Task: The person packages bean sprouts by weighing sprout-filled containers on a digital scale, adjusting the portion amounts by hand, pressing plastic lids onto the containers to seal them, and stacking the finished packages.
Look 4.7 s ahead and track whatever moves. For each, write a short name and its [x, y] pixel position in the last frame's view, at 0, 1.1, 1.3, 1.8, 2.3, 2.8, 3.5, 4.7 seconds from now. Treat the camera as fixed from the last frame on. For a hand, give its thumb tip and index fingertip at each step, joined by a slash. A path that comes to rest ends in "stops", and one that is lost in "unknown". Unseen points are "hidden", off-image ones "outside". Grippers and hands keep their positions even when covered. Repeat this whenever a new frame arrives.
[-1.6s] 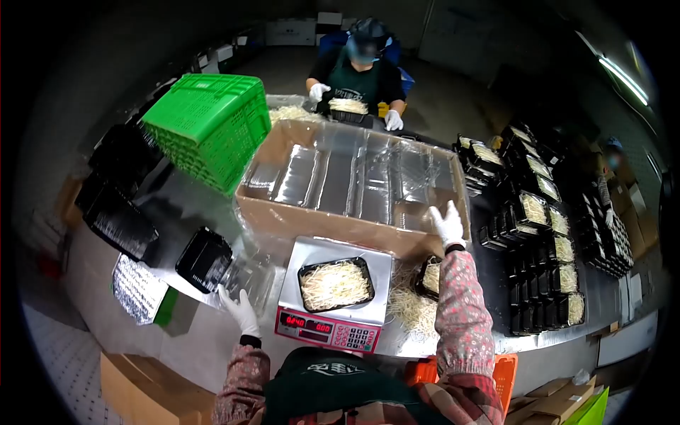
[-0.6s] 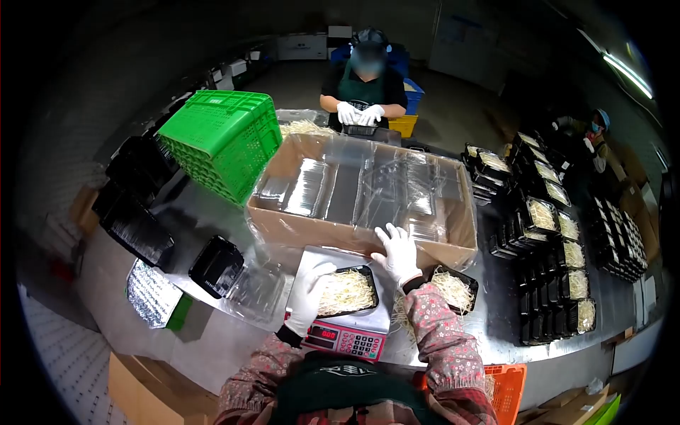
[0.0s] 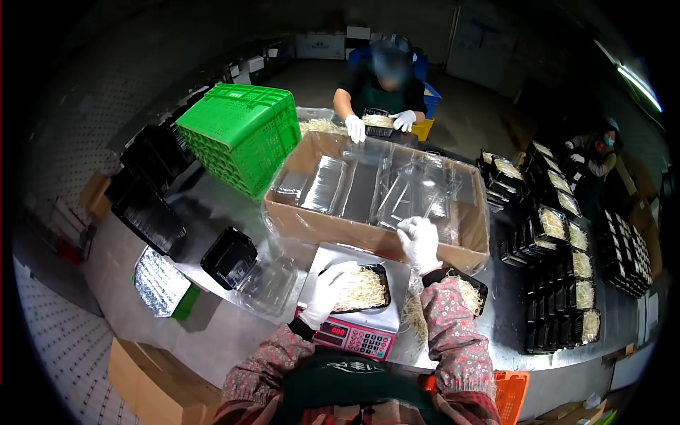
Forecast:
clear plastic lid: [398, 200] [352, 282] [353, 286] [354, 292] stops
left hand: [345, 275]/[354, 266] [324, 279]/[328, 275] [324, 271]/[321, 267] [328, 276]/[329, 276] [328, 276]/[327, 274] [329, 276]/[330, 275] [327, 276]/[328, 277] [322, 285]/[324, 288]
right hand: [402, 230]/[404, 226] [385, 266]/[383, 263] [376, 260]/[377, 259] [376, 267]/[376, 272] [370, 248]/[379, 261] [365, 260]/[369, 268] [367, 256]/[375, 266] [378, 243]/[374, 258]

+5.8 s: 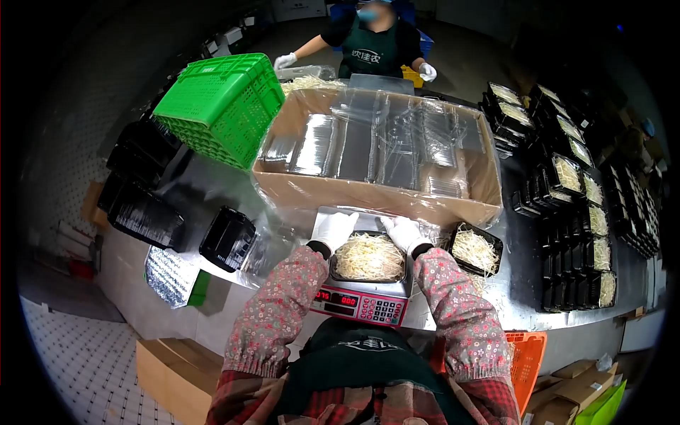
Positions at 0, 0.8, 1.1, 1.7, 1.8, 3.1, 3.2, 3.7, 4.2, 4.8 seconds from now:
black tray of bean sprouts: [369, 257] [366, 263] [375, 263] [373, 264] [374, 264] [384, 269] [385, 267] [366, 254] [368, 248] [376, 247]
clear plastic lid: [369, 256] [365, 262] [373, 262] [371, 264] [372, 265] [380, 272] [381, 271] [361, 256] [361, 249] [369, 248]
left hand: [351, 221]/[351, 218] [355, 228]/[354, 229] [335, 222]/[342, 232] [339, 240]/[343, 244] [337, 239]/[341, 243] [348, 264]/[346, 261] [352, 265]/[350, 262] [333, 249]/[332, 237] [344, 293]/[316, 243] [357, 271]/[340, 239]
right hand: [380, 219]/[389, 225] [361, 222]/[374, 230] [379, 212]/[384, 222] [384, 223]/[396, 233] [384, 224]/[396, 233] [414, 248]/[409, 247] [416, 247]/[411, 245] [384, 232]/[382, 215] [343, 288]/[337, 277] [358, 286]/[355, 279]

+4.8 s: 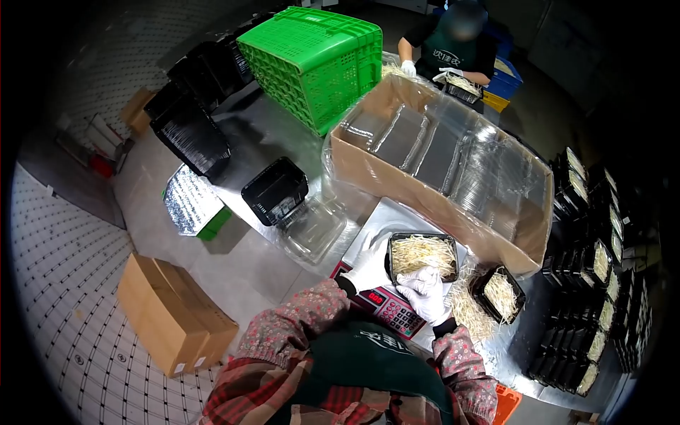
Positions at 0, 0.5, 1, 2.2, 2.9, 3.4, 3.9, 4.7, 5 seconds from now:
black tray of bean sprouts: [423, 257] [424, 263] [429, 271] [418, 269] stops
clear plastic lid: [423, 257] [424, 263] [429, 270] [423, 266] [331, 202] [479, 190] [362, 146] hidden hidden
stack of clear plastic lids: [313, 228] [313, 228] [313, 228] [313, 228] [313, 228] [317, 231] [315, 230] [297, 246] [287, 261]
left hand: [399, 274]/[395, 238] [407, 287]/[395, 244] [401, 287]/[400, 257] [384, 257]/[386, 248] [306, 247]/[306, 238] [298, 240]/[279, 230] [274, 218]/[281, 197] [291, 244]/[277, 243] [280, 260]/[274, 259]
right hand: [400, 291]/[401, 283] [411, 278]/[415, 272] [395, 275]/[404, 280] [410, 281]/[412, 285] [321, 239]/[329, 231] [470, 219]/[478, 197] [371, 198]/[372, 171] [298, 230]/[328, 204] [288, 244]/[315, 215]

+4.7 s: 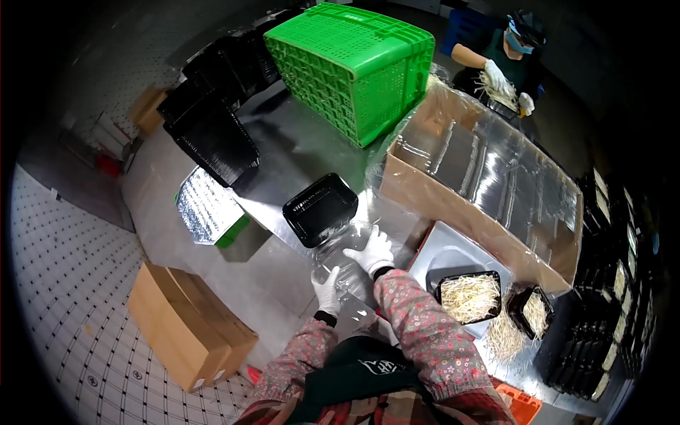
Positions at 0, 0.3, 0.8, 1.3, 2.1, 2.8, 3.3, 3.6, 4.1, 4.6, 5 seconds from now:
stack of clear plastic lids: [345, 271] [336, 288] [294, 337] [377, 397] [391, 395] hidden hidden hidden hidden hidden hidden
clear plastic lid: hidden hidden hidden hidden hidden hidden hidden [543, 242] [552, 238] [570, 255] [530, 210]
left hand: [339, 269]/[319, 265] [327, 286]/[317, 283] [275, 338]/[256, 329] [369, 413]/[365, 393] [367, 370]/[363, 361] [347, 356]/[348, 349] [413, 363]/[419, 358] [444, 346]/[449, 335] [450, 340]/[452, 329] [432, 328]/[437, 318] [430, 330]/[436, 319]
right hand: [347, 254]/[378, 226] [338, 270]/[366, 238] [345, 314]/[350, 307] [415, 380]/[417, 376] [399, 400]/[403, 393] [456, 360]/[450, 360] [543, 308]/[544, 299] [539, 256]/[545, 238] [545, 245]/[550, 227] [582, 251]/[595, 231] [502, 241]/[519, 220]

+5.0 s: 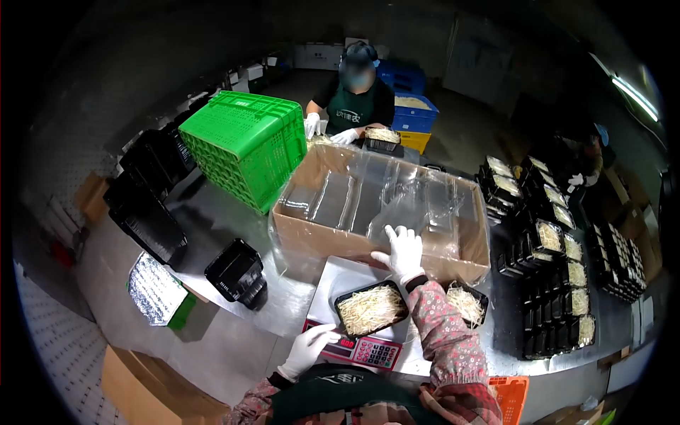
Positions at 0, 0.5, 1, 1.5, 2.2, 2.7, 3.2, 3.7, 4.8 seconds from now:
black tray of bean sprouts: [371, 308] [371, 308] [371, 308] [371, 308] [371, 308] [374, 304] [487, 301] [515, 287] [517, 288]
clear plastic lid: [396, 218] [374, 258] [379, 303] [372, 307] [371, 307] [376, 303] [491, 299] [516, 286] [518, 286]
orange crate of bean sprouts: [504, 398] [504, 398] [504, 398] [504, 398] [504, 398] [504, 398] [504, 398] [504, 398] outside
left hand: [329, 339]/[334, 329] [333, 291]/[338, 275] [347, 309]/[352, 298] [340, 297]/[340, 293] [342, 298]/[337, 298] [346, 323]/[341, 323] [430, 331]/[432, 325] [395, 321]/[400, 318] [456, 405]/[471, 394]
right hand: [379, 252]/[388, 229] [397, 248]/[393, 233] [406, 291]/[404, 279] [389, 284]/[389, 280] [398, 285]/[400, 291] [402, 317]/[408, 316] [496, 315]/[497, 318] [523, 297]/[520, 300] outside

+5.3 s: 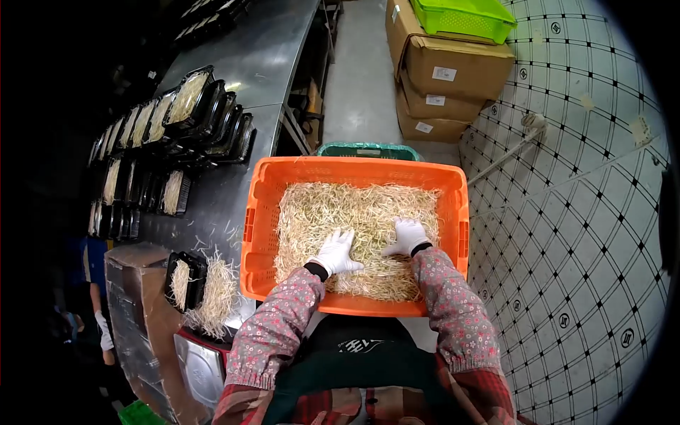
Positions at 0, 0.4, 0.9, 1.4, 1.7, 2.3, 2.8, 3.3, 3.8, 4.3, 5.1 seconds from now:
handful of bean sprouts: hidden [385, 243] [384, 252] [342, 201] [320, 215] [317, 233] [314, 248] [322, 230] [317, 225] [331, 224] hidden
left hand: [362, 268]/[351, 229] [374, 261]/[375, 221] [372, 267]/[383, 230] [335, 205]/[339, 189] [317, 258]/[312, 226] [311, 281]/[314, 257] [311, 271]/[303, 233] [301, 253]/[297, 240] [311, 249]/[305, 202] [304, 247]/[303, 232] [188, 294]/[177, 287]
right hand: [384, 254]/[398, 223] [386, 256]/[396, 231] [392, 268]/[397, 243] [358, 208]/[354, 190] [323, 260]/[328, 228] [328, 271]/[327, 245] [329, 264]/[326, 225] [344, 229]/[337, 211] [330, 249]/[324, 201] [361, 214]/[358, 207] [310, 256]/[310, 218]

